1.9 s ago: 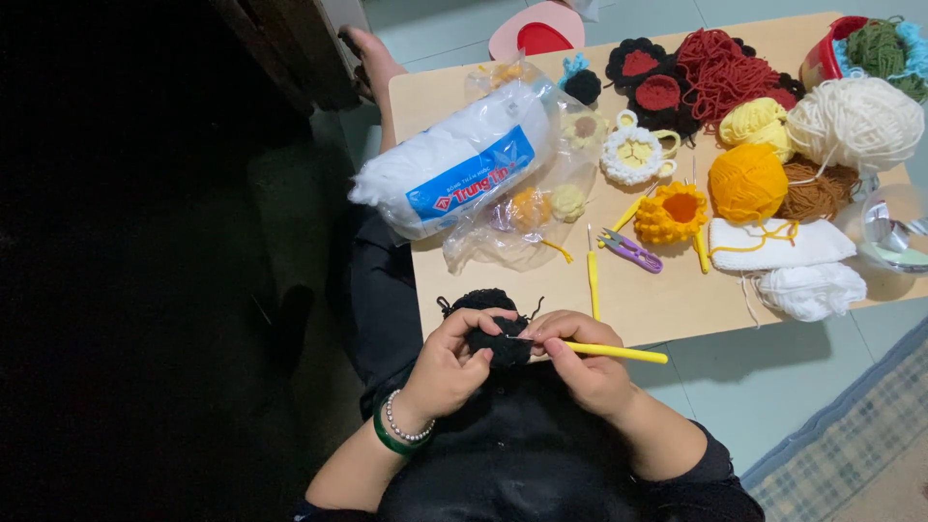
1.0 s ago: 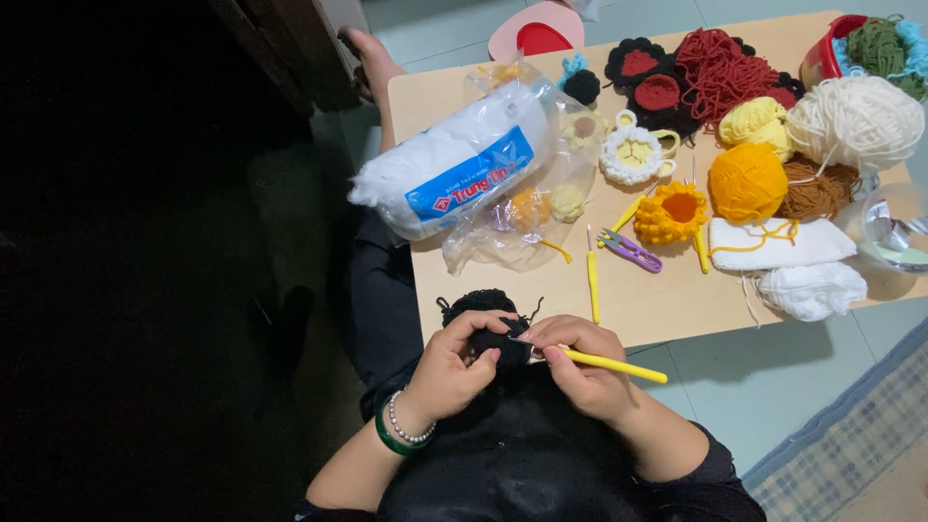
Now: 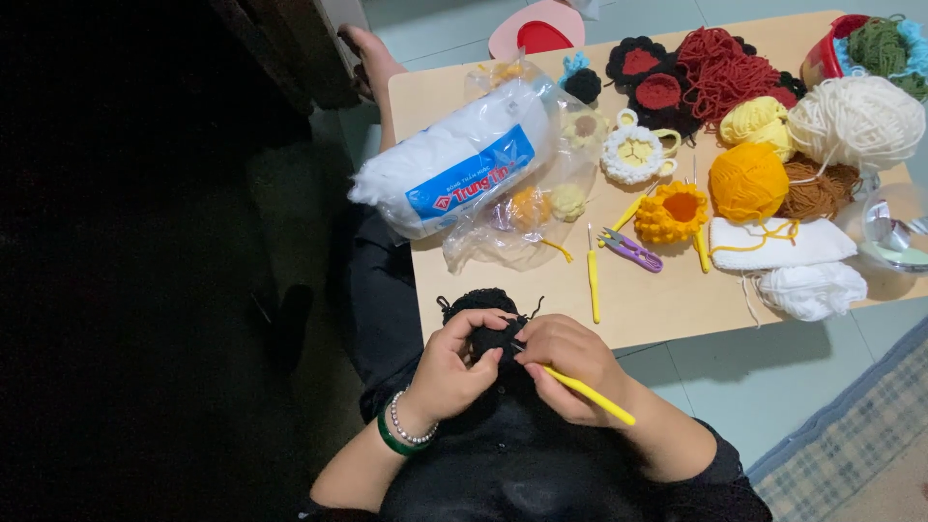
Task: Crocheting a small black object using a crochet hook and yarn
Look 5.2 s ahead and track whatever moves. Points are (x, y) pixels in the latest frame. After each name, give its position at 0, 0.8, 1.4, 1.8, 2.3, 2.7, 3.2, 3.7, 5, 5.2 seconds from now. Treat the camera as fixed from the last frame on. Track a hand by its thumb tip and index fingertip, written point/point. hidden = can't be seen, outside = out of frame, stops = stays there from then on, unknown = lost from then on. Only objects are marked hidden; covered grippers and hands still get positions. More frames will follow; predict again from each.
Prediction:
yellow-handled crochet hook: (580, 389) (532, 349) (572, 340) (569, 355) (569, 339) (574, 406) (592, 361) (579, 371) (595, 361) (591, 318)
left hand: (498, 349)/(501, 323) (514, 350)/(503, 304) (509, 355)/(508, 350) (506, 352)/(502, 351) (516, 381)/(499, 337) (488, 342)/(471, 302) (497, 345)/(486, 322) (493, 346)/(490, 323) (500, 344)/(506, 310) (496, 343)/(506, 307)
right hand: (525, 364)/(516, 363) (512, 332)/(510, 327) (540, 356)/(540, 372) (535, 362)/(537, 377) (538, 345)/(537, 361) (536, 401)/(525, 385) (544, 351)/(536, 342) (523, 362)/(521, 352) (534, 346)/(534, 349) (548, 321)/(544, 339)

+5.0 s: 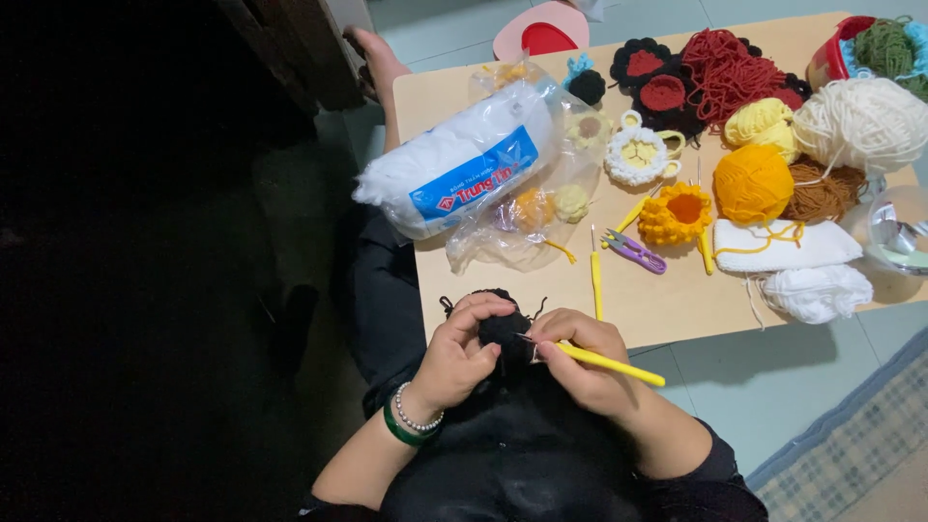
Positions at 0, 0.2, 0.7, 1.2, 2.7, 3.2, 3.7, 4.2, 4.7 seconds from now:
yellow-handled crochet hook: (597, 360) (594, 317) (594, 326) (587, 325) (584, 325) (592, 333) (585, 336) (591, 336) (577, 352)
right hand: (536, 344)/(537, 348) (551, 320)/(547, 338) (539, 334)/(539, 332) (532, 339)/(534, 343) (528, 331)/(532, 338) (537, 333)/(539, 344) (533, 341)/(536, 348) (534, 339)/(536, 345) (516, 348)/(522, 354)

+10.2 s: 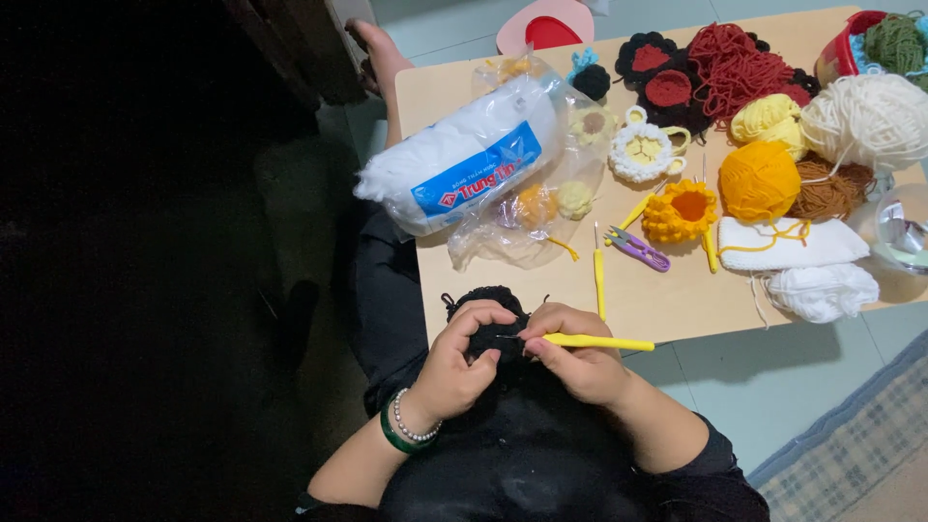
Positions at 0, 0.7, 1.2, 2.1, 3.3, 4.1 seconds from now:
yellow-handled crochet hook: (583, 341) (595, 353) (582, 352) (586, 343) (584, 345) (591, 368)

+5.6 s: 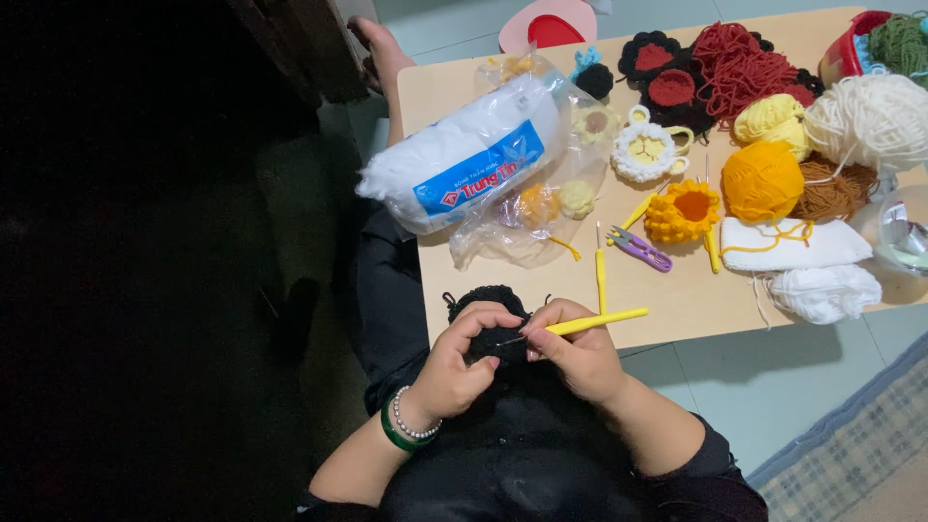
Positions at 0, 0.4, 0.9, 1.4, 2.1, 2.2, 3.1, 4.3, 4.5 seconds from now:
yellow-handled crochet hook: (580, 325) (558, 378) (572, 362) (605, 335) (545, 348) (549, 354) (521, 339) (521, 325) (508, 334)
small black crochet piece: (499, 344) (492, 346) (495, 337) (502, 339) (506, 332) (505, 334) (496, 328) (500, 315) (499, 312)
left hand: (493, 358)/(516, 321) (499, 355)/(519, 319) (503, 348)/(500, 316) (502, 342)/(507, 312) (516, 363)/(512, 307) (516, 360)/(515, 311) (506, 342)/(489, 319) (488, 314)/(491, 292) (491, 312)/(481, 283)
right hand: (533, 333)/(531, 334) (507, 350)/(502, 349) (514, 353)/(513, 356) (547, 331)/(545, 342) (506, 344)/(521, 316) (506, 345)/(519, 326) (497, 342)/(500, 308) (488, 347)/(500, 281) (497, 333)/(502, 281)

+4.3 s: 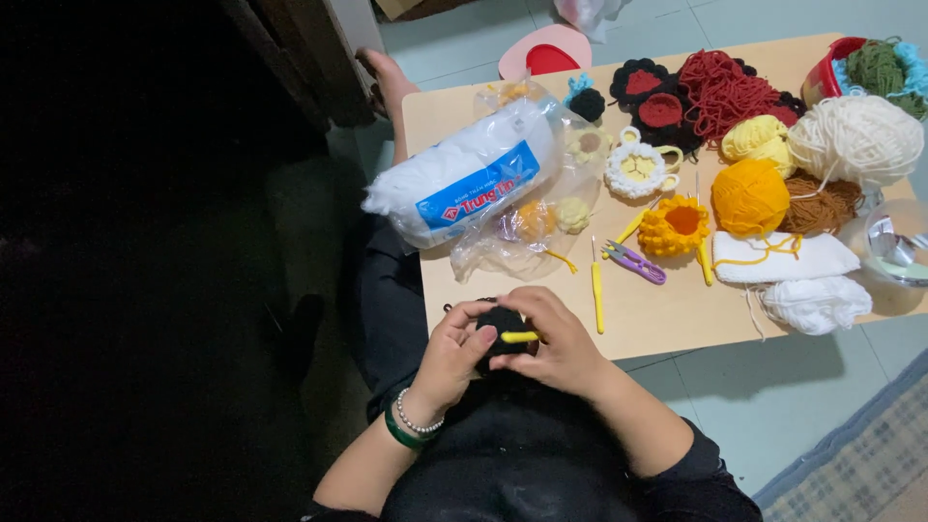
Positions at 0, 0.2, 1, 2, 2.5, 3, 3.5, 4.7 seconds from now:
yellow-handled crochet hook: (522, 336) (510, 347) (518, 365) (515, 366) (557, 304) (548, 303) (532, 310) (548, 313)
small black crochet piece: (502, 328) (501, 325) (506, 334) (505, 338) (490, 313) (506, 316) (506, 336) (517, 338)
left hand: (490, 327)/(493, 307) (493, 325)/(484, 298) (505, 337)/(485, 290) (515, 353)/(490, 287) (471, 300)/(486, 290) (471, 303)/(476, 294) (485, 329)/(500, 313) (470, 303)/(473, 329)
right hand: (491, 359)/(501, 295) (499, 346)/(503, 295) (492, 349)/(509, 309) (494, 357)/(501, 318) (524, 305)/(521, 273) (506, 336)/(507, 291) (522, 339)/(500, 315) (529, 334)/(505, 309)

